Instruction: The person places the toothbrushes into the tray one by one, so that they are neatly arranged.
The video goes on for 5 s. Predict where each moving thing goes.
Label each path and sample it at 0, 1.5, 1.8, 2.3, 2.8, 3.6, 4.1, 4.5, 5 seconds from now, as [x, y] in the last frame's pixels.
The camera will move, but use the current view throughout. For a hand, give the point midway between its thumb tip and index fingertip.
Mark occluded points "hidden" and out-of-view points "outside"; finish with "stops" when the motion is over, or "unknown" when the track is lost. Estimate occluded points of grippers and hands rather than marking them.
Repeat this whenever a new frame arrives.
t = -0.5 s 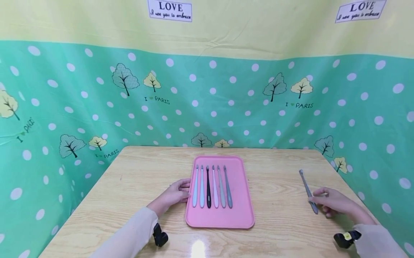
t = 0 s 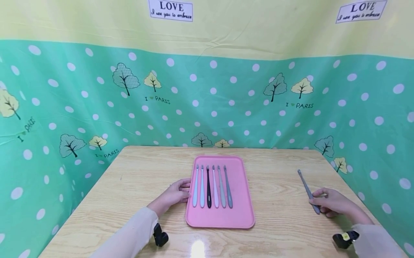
gray toothbrush: [308, 191] [300, 189] [295, 188] [279, 186] [262, 187] [240, 184] [237, 186] stops
right hand: [312, 200] [303, 202] [297, 200] [280, 197] [262, 197] [240, 195] [236, 196] stops

